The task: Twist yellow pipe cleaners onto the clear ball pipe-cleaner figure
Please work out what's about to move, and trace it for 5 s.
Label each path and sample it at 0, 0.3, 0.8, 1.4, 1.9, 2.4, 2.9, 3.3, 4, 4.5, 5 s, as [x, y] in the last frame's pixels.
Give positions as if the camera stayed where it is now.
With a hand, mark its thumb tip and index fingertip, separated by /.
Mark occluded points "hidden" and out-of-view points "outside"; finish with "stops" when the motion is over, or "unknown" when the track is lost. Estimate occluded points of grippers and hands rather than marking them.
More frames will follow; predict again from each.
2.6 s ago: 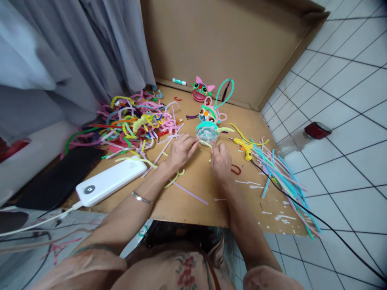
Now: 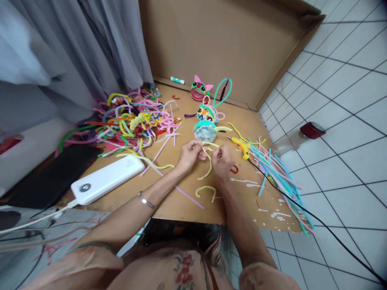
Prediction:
long yellow pipe cleaner: [207, 149] [207, 145] [206, 144] [204, 143] [205, 145] [205, 151] [206, 157] [203, 150] stops
left hand: [205, 142]/[203, 146] [210, 145]/[203, 144] [207, 145]/[201, 142] [204, 145]/[201, 142] [203, 144]/[200, 140] [205, 149]/[202, 145] [209, 154]/[207, 152] [202, 147]/[199, 144] [202, 149]/[201, 146] [206, 147]/[204, 150] [206, 147]/[205, 149]
right hand: [220, 151]/[217, 156] [218, 151]/[215, 155] [213, 151]/[214, 153] [209, 153]/[211, 155] [212, 151]/[215, 151] [209, 148]/[209, 150] [212, 147]/[212, 150] [215, 146]/[212, 148] [214, 146]/[213, 152] [218, 145]/[215, 150] [217, 145]/[215, 150]

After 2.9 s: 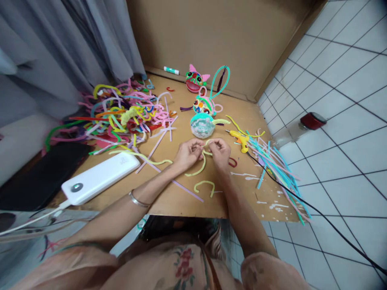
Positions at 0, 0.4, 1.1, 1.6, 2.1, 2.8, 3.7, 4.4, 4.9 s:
long yellow pipe cleaner: [204, 152] [201, 144] [201, 143] [203, 142] [203, 142] [205, 147] [203, 141] stops
left hand: [207, 149]/[204, 147] [200, 141]/[196, 138] [199, 144]/[198, 140] [203, 142]/[201, 145] [203, 142]/[203, 143] [205, 145]/[201, 141] [200, 140]/[196, 141] [202, 137]/[199, 141] [202, 138]/[199, 142]
right hand: [210, 141]/[210, 144] [212, 140]/[210, 143] [211, 140]/[211, 146] [216, 139]/[213, 144] [215, 139]/[213, 145] [218, 139]/[216, 145] [201, 142]/[201, 148] [203, 143]/[205, 150] [207, 140]/[206, 145]

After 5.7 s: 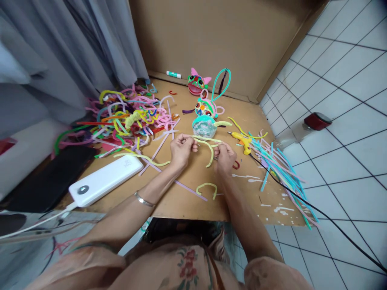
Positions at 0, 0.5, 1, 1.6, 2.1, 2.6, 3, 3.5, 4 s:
long yellow pipe cleaner: [206, 143] [205, 142] [204, 142] [193, 137] [192, 137] [192, 136] [194, 139] [196, 143] [197, 141]
left hand: [193, 139]/[192, 140] [193, 140]/[193, 140] [194, 141]/[194, 142] [192, 134]/[189, 135] [188, 138]/[187, 137] [186, 137]/[186, 138] [187, 139]/[187, 140] [190, 141]/[190, 145] [190, 142]/[190, 148]
right hand: [220, 144]/[216, 144] [217, 143]/[214, 144] [215, 145]/[212, 145] [212, 148]/[210, 150] [206, 149]/[203, 145] [209, 143]/[205, 144] [206, 147]/[206, 144] [203, 151]/[205, 148] [210, 148]/[207, 152]

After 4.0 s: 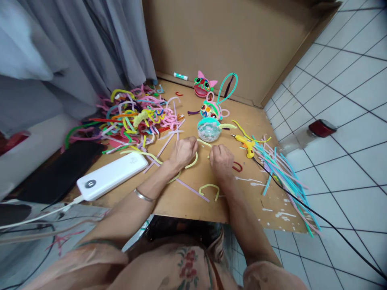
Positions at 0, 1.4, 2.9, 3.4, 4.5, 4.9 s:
long yellow pipe cleaner: [202, 143] [212, 143] [210, 142] [208, 142] [212, 144] [209, 146]
left hand: [195, 143]/[194, 149] [210, 142]/[210, 147] [207, 137]/[208, 143] [205, 138]/[207, 143] [207, 140]/[206, 146] [205, 138]/[203, 147]
right hand: [214, 150]/[211, 154] [221, 148]/[218, 152] [211, 150]/[210, 153] [214, 147]/[212, 151] [207, 149]/[207, 152] [203, 154]/[204, 158]

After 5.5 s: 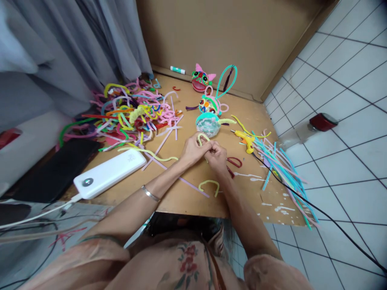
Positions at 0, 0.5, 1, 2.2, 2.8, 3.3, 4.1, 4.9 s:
left hand: [211, 143]/[207, 142] [211, 140]/[209, 143] [204, 134]/[201, 143] [206, 141]/[202, 135] [200, 140]/[200, 142] [202, 139]/[200, 143] [203, 136]/[198, 138] [202, 134]/[197, 136]
right hand: [204, 148]/[207, 154] [204, 149]/[206, 155] [200, 151]/[204, 157] [215, 141]/[214, 144] [221, 141]/[217, 141] [220, 142]/[216, 145] [216, 144]/[212, 149] [212, 145]/[209, 150]

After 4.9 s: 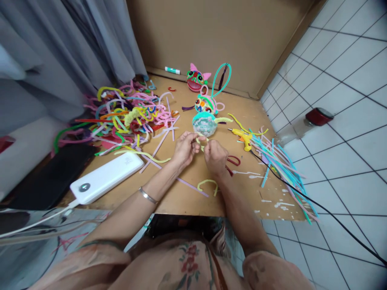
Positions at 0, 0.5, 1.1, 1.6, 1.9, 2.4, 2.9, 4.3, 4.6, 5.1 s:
long yellow pipe cleaner: [201, 141] [204, 141] [203, 141] [202, 142] [203, 141] [205, 138] [209, 135] [205, 141] [204, 140] [200, 142]
left hand: [198, 134]/[193, 136] [204, 134]/[197, 138] [201, 133]/[197, 140] [202, 133]/[196, 139] [202, 132]/[196, 139] [201, 134]/[198, 139] [206, 137]/[202, 144] [205, 135]/[202, 143] [205, 134]/[203, 143] [196, 127]/[196, 137]
right hand: [209, 144]/[206, 149] [213, 142]/[212, 144] [213, 141]/[213, 144] [210, 142]/[212, 144] [210, 142]/[211, 144] [198, 144]/[200, 144] [204, 141]/[205, 145] [210, 138]/[210, 142] [208, 139]/[209, 146] [205, 143]/[206, 149]

